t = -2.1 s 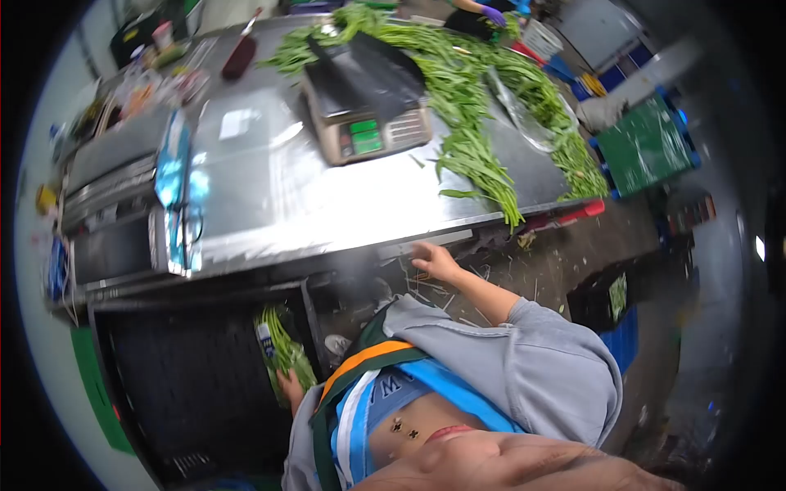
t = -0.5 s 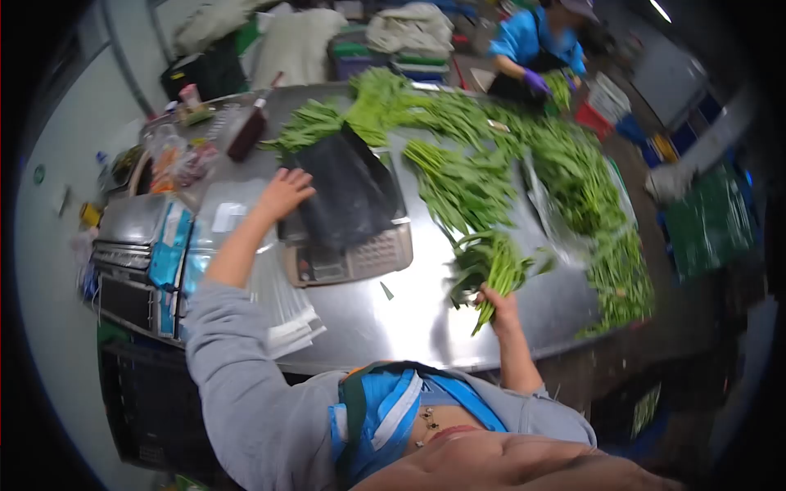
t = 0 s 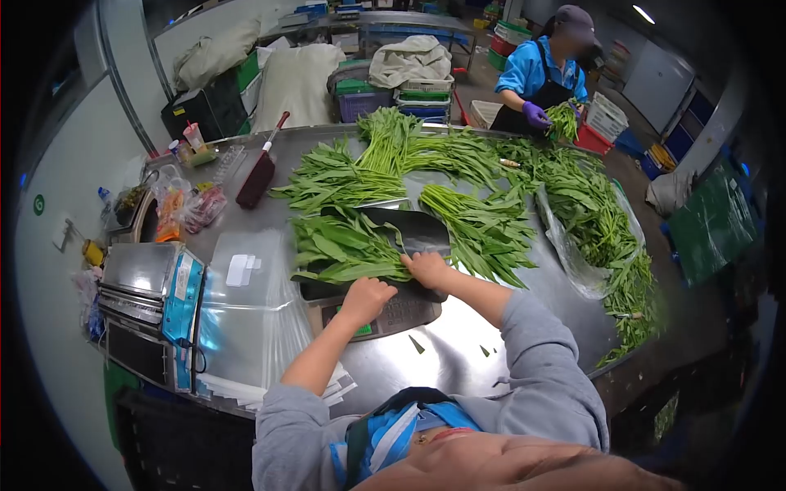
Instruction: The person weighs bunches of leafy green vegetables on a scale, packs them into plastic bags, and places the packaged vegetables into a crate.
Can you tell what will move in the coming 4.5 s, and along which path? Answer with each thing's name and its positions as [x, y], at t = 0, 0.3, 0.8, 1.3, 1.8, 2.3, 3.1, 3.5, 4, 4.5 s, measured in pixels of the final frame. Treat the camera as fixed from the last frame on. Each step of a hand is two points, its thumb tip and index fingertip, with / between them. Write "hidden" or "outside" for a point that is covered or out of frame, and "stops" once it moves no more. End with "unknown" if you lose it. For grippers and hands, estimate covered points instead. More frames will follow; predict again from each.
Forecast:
bunch of leafy greens: [350, 249] [366, 253] [366, 253] [366, 253] [366, 253] [366, 253] [366, 253] [366, 253] [366, 253] hidden
bunch of leafy greens: [481, 228] [481, 228] [480, 216] [521, 230] [478, 316] [476, 354] [481, 351] [479, 353] [524, 307] [344, 251]
left hand: [384, 300]/[390, 296] [406, 322]/[410, 318] [419, 336]/[421, 329] [427, 325]/[438, 325] [457, 355]/[471, 362] [457, 410]/[461, 404] [451, 410]/[451, 404] [440, 409]/[439, 407] [440, 401]/[441, 396] [416, 392]/[418, 387]
right hand: [418, 276]/[409, 257] [439, 213]/[452, 179] [434, 210]/[435, 187] [499, 249]/[481, 235] [488, 375]/[489, 368] [467, 405]/[458, 399] [474, 397]/[454, 389] [466, 399]/[450, 392] [497, 335]/[497, 322] [404, 280]/[389, 256]

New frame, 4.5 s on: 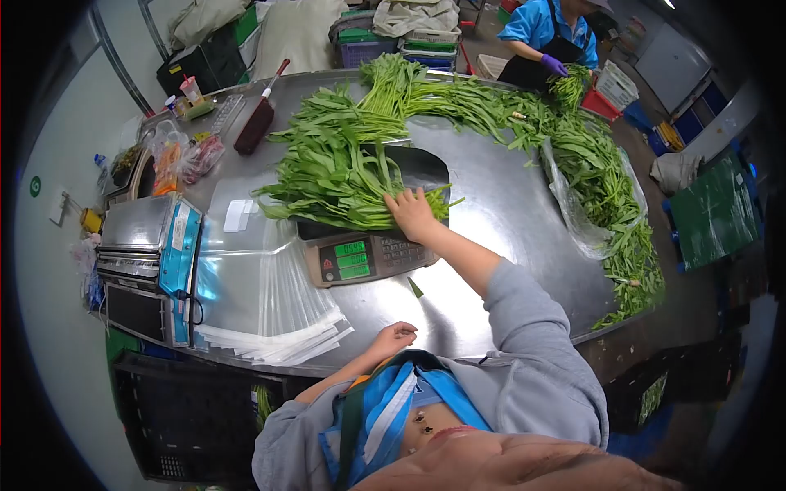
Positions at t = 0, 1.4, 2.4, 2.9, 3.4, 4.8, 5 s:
left hand: [414, 337]/[415, 332] [401, 293]/[406, 281] unknown
right hand: [404, 217]/[390, 193] [533, 243]/[536, 233] [419, 215]/[423, 213] [456, 191]/[455, 191] [444, 192]/[444, 189] [565, 251]/[561, 250] [511, 187]/[509, 189]

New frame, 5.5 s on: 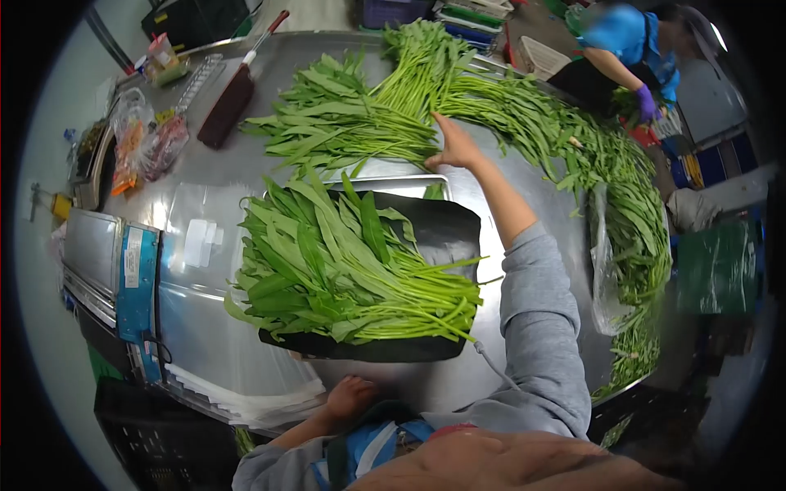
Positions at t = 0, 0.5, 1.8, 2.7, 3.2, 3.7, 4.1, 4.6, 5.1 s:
black plastic sheet: [418, 252] [418, 252] [418, 252] [418, 252] [418, 252] [418, 252] [418, 252] [415, 289] [429, 360]
bunch of leafy greens: [344, 270] [344, 270] [344, 270] [344, 270] [344, 270] [344, 270] [344, 270] [366, 313] [427, 382]
bunch of leafy greens: [344, 123] [334, 123] [525, 351] [518, 337] stops
few leafy green stalks: hidden hidden hidden [533, 386] [612, 396] [398, 273] hidden hidden hidden
left hand: [369, 399]/[376, 393] [373, 394]/[380, 384] [384, 405]/[388, 405] unknown
right hand: [429, 163]/[435, 113] [408, 159]/[406, 125] [492, 415]/[523, 401] [525, 400]/[524, 397] [602, 404]/[597, 400] [426, 287]/[411, 270] [484, 368]/[483, 361] [448, 372]/[423, 350] [456, 400]/[475, 367]

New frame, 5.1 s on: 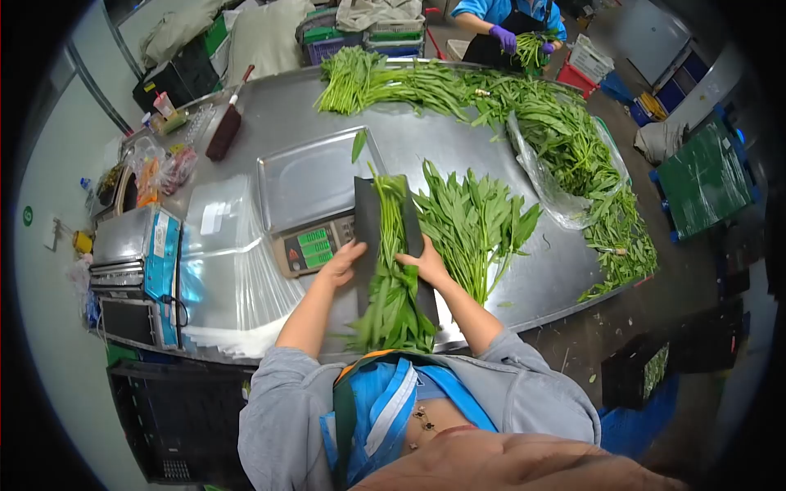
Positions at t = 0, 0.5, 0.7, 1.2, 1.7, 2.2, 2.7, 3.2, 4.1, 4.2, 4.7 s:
black plastic sheet: [387, 252] [394, 269] [412, 319] [404, 318] [393, 314] [336, 339] [315, 333] [300, 336] [289, 337] [287, 339] [283, 340]
bunch of leafy greens: [393, 276] [440, 304] [423, 322] [409, 324] [397, 320] [352, 338] [324, 332] [316, 339] [319, 322] [318, 323] [310, 326]
clear plastic bag: hidden hidden [225, 277] [223, 277] [210, 286] [213, 308] [223, 302] [221, 298] [242, 295] [244, 302] [274, 351]
left hand: [361, 242]/[369, 236] [384, 299]/[371, 291] [267, 314]/[270, 314] [250, 323]/[249, 321] [241, 309]/[245, 307] [292, 339]/[293, 335] [251, 341]/[267, 328] [256, 336]/[254, 326] [242, 327]/[247, 332] [245, 335]/[251, 340] [301, 404]/[301, 408]
right hand: [402, 255]/[415, 233] [399, 311]/[398, 252] [427, 358]/[428, 308] [388, 369]/[408, 330] [369, 369]/[392, 338] [322, 381]/[309, 351] [309, 381]/[296, 354] [284, 358]/[285, 336] [290, 295]/[297, 292] [297, 307]/[304, 306] [357, 372]/[362, 371]

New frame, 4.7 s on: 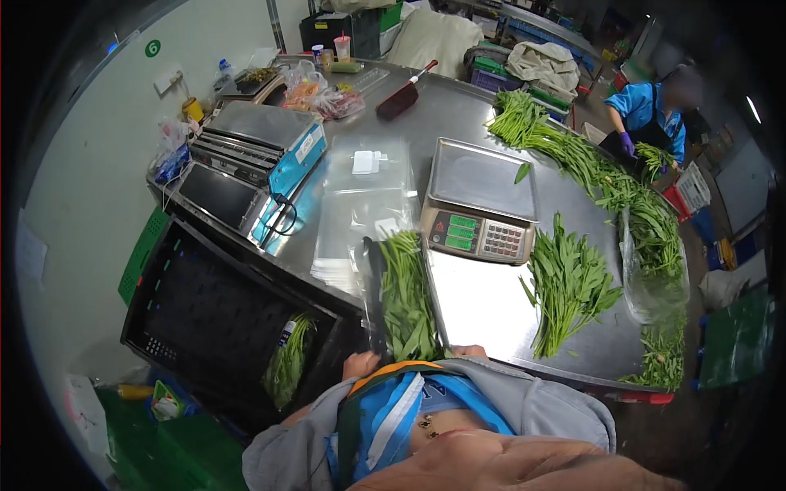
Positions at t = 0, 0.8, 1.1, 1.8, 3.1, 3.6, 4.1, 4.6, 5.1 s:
black plastic sheet: [383, 295] [410, 251] [411, 257] [526, 73] [506, 180] stops
bunch of leafy greens: [407, 297] [406, 235] [405, 224] [415, 232] [364, 248] [380, 288] [372, 298] [375, 292] [379, 282]
clear plastic bag: [399, 292] [418, 267] [414, 270] [420, 243] [362, 269] [380, 297] [372, 307] [375, 292] [379, 284]
left hand: [378, 356]/[373, 360] [358, 205]/[371, 225] [371, 228]/[378, 231] [377, 172]/[401, 187] [283, 345]/[307, 363] [361, 372]/[369, 376] [332, 385]/[336, 383] [344, 345]/[344, 343] [353, 293]/[353, 291]
right hand: [453, 348]/[456, 350] [430, 222]/[432, 217] [423, 215]/[424, 205] [712, 74]/[705, 62] [427, 209]/[426, 198] [369, 381]/[370, 377] [493, 434]/[475, 419] [425, 332]/[427, 335] [404, 290]/[405, 289]

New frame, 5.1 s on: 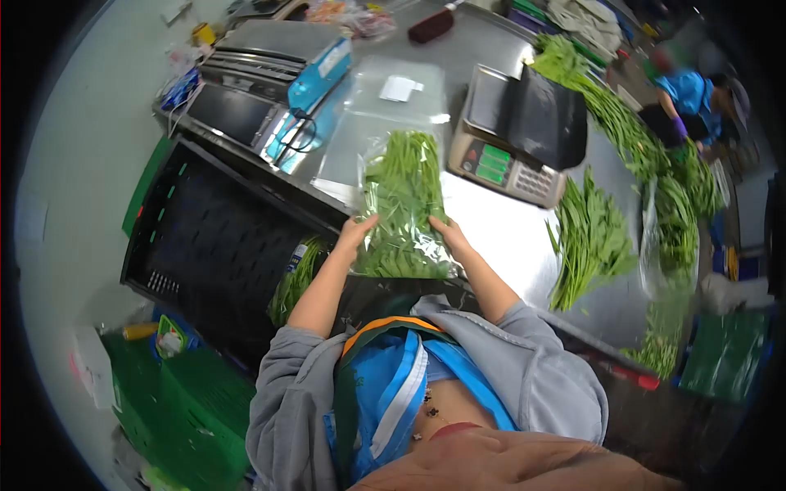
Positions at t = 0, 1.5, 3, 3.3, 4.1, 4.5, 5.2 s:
bunch of leafy greens: [404, 206] [284, 269] hidden hidden hidden hidden hidden
clear plastic bag: [404, 209] [285, 269] hidden hidden hidden hidden hidden
left hand: [377, 216]/[376, 215] [301, 256]/[289, 235] [589, 275]/[589, 264] [565, 270]/[564, 270] [567, 261]/[565, 270] [573, 278]/[572, 270] [565, 292]/[563, 289]
right hand: [432, 217]/[431, 216] [370, 294]/[370, 280] [591, 271]/[594, 263] [579, 278]/[574, 272] [586, 278]/[575, 272] [565, 282]/[568, 269] [561, 289]/[550, 282]

